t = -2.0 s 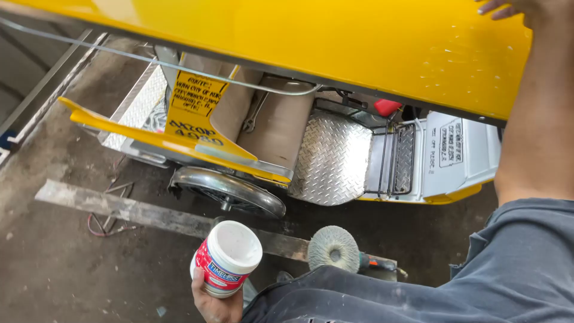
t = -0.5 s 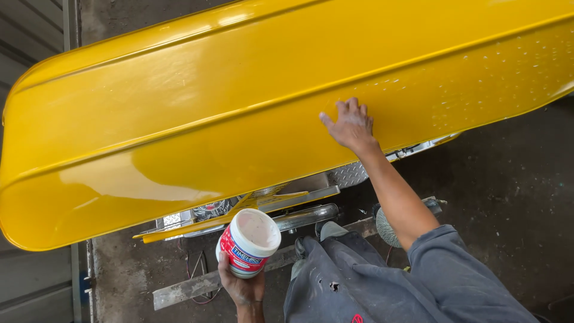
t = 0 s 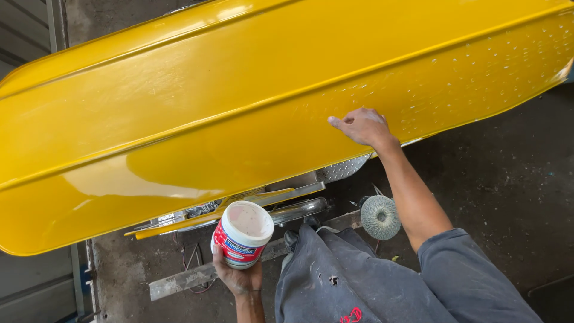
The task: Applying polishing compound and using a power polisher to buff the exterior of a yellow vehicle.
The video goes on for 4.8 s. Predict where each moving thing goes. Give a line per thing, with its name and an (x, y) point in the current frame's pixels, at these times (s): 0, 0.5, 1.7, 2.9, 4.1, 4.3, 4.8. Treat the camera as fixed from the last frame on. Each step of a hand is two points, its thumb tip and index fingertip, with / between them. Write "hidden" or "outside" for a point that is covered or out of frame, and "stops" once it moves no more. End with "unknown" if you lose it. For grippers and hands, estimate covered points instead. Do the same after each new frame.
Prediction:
white polishing compound tub with red and blue label: (242, 234) (252, 220) (346, 167) (287, 211) (295, 208) (296, 210) (280, 219)
left hand: (213, 246)/(225, 222) (224, 233)/(234, 210) (333, 168)/(310, 143) (263, 212)/(273, 195) (273, 206)/(282, 192) (273, 207)/(282, 193) (253, 224)/(264, 207)
right hand: (334, 118)/(348, 111) (343, 121)/(360, 104) (338, 202)/(338, 177) (379, 130)/(381, 117) (374, 143)/(380, 129) (395, 136)/(401, 117) (351, 118)/(353, 97)

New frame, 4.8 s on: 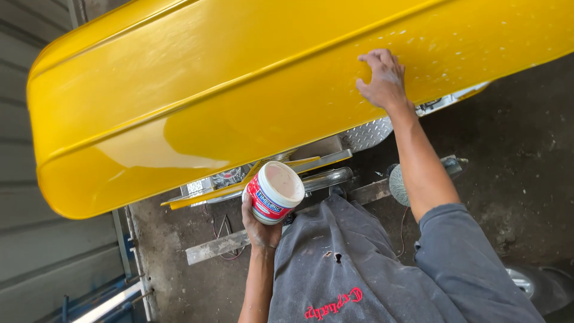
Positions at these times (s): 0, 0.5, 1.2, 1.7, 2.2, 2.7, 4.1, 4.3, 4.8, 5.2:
white polishing compound tub with red and blue label: (273, 192) (230, 209) (230, 210) (228, 214) (194, 220) (183, 224) (228, 200) (236, 198) (210, 214) (166, 238)
left hand: (244, 196)/(259, 179) (199, 216)/(218, 196) (202, 210)/(222, 195) (204, 219)/(221, 202) (166, 228)/(184, 209) (154, 231)/(173, 213) (200, 202)/(215, 187) (211, 201)/(227, 187) (189, 215)/(208, 200) (139, 244)/(158, 224)
right hand: (358, 84)/(362, 59) (269, 94)/(286, 72) (224, 243)/(219, 211) (227, 251)/(222, 223) (273, 122)/(265, 100) (270, 92)/(265, 76) (350, 74)/(348, 55) (293, 145)/(291, 125) (198, 256)/(203, 227) (229, 163)/(224, 138)

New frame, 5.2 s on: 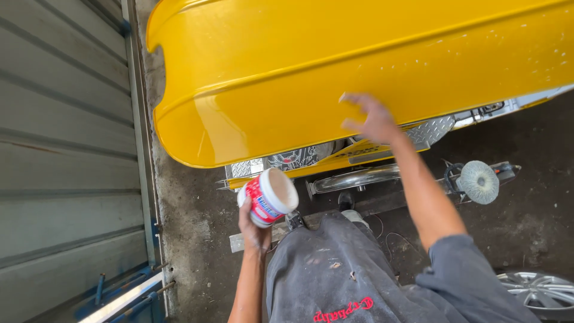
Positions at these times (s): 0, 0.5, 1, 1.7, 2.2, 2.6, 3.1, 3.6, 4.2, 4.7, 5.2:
white polishing compound tub with red and blue label: (268, 197) (246, 210) (257, 206) (287, 194) (302, 189) (304, 192) (298, 197) (278, 214) (282, 217) (320, 197) (339, 189)
left hand: (247, 198)/(254, 184) (222, 214)/(233, 202) (234, 206)/(244, 194) (267, 190)/(274, 181) (283, 186)/(289, 177) (285, 188)/(291, 180) (279, 195)/(287, 185) (257, 214)/(265, 201) (262, 214)/(270, 202) (300, 192)/(308, 181) (321, 182)/(325, 173)
right hand: (347, 126)/(344, 102) (330, 82)/(326, 66) (329, 115)/(323, 99) (377, 110)/(381, 91) (417, 94)/(424, 75) (431, 107)/(435, 87) (393, 130)/(399, 108) (311, 154)/(325, 133) (340, 162)/(354, 141) (404, 152)/(405, 130) (461, 125)/(468, 105)

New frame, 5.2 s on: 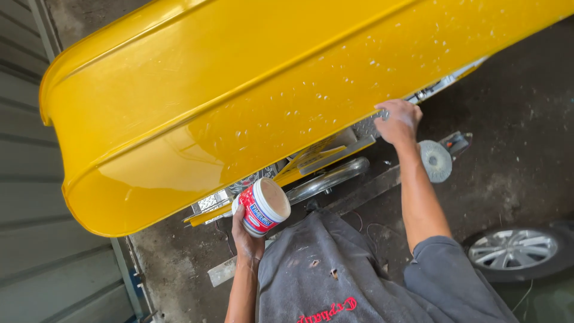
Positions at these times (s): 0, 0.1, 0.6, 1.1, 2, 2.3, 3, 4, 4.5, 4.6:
white polishing compound tub with red and blue label: (262, 206) (263, 205) (263, 202) (244, 217) (211, 239) (224, 237) (217, 266) (205, 286) (223, 255) (221, 255)
left hand: (238, 205)/(249, 192) (240, 206)/(251, 193) (241, 202)/(249, 190) (221, 219)/(235, 204) (187, 254)/(199, 234) (202, 255)/(212, 234) (197, 287)/(205, 266) (187, 311)/(193, 286) (204, 275)/(210, 253) (203, 275)/(210, 253)
right hand: (382, 115)/(386, 94) (391, 107)/(397, 86) (337, 123)/(339, 104) (235, 246)/(236, 225) (280, 80)/(270, 71) (241, 98)/(231, 85) (180, 146)/(178, 132) (208, 192)/(196, 174) (231, 289)/(208, 270) (229, 290)/(209, 272)

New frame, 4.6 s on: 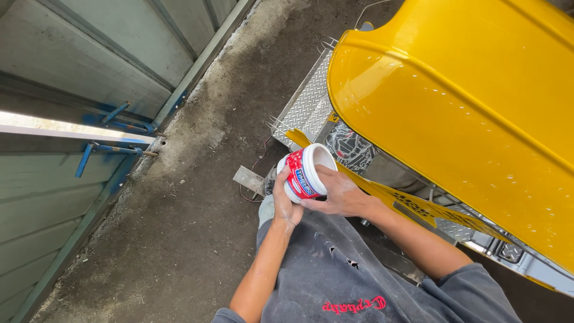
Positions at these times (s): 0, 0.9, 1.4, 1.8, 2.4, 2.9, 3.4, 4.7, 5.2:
white polishing compound tub with red and blue label: (307, 173) (255, 179) (252, 177) (260, 178) (264, 184) (277, 181) (274, 179) (272, 170) (278, 172)
left hand: (284, 168)/(297, 159) (230, 182)/(242, 168) (226, 180)/(238, 166) (236, 174)/(248, 163) (243, 175)/(258, 166) (256, 170)/(270, 164) (252, 170)/(266, 163) (254, 158)/(269, 153) (261, 157)/(275, 152)
right hand: (304, 205)/(302, 176) (361, 64)/(353, 51) (360, 103)/(352, 96) (378, 149)/(372, 139) (391, 185)/(388, 167) (412, 191)/(412, 172) (373, 164)/(391, 146) (390, 155)/(413, 137) (436, 173)/(461, 173)

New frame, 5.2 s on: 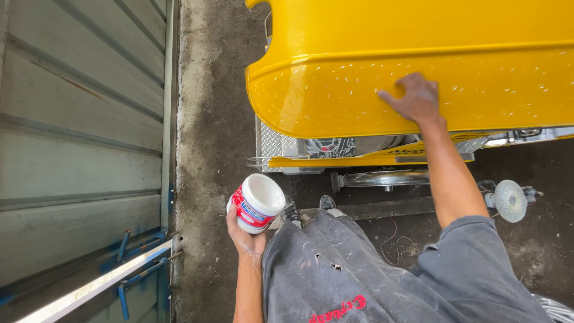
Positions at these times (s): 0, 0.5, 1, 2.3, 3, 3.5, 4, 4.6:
white polishing compound tub with red and blue label: (257, 204) (253, 201) (223, 210) (319, 193) (303, 142) outside hidden hidden
white round tub lid: hidden hidden hidden (283, 185) (299, 140) outside hidden hidden
left hand: (232, 205)/(243, 191) (227, 206)/(240, 192) (197, 213)/(211, 198) (294, 193)/(277, 170) (291, 131)/(291, 130) outside (272, 67)/(264, 72) (424, 281)/(419, 272)
right hand: (381, 97)/(400, 80) (311, 116)/(325, 89) (247, 126)/(259, 105) (322, 193)/(327, 170) (332, 164)/(337, 138) (346, 248)/(357, 240) (377, 268)/(390, 264) (393, 298)/(402, 292)

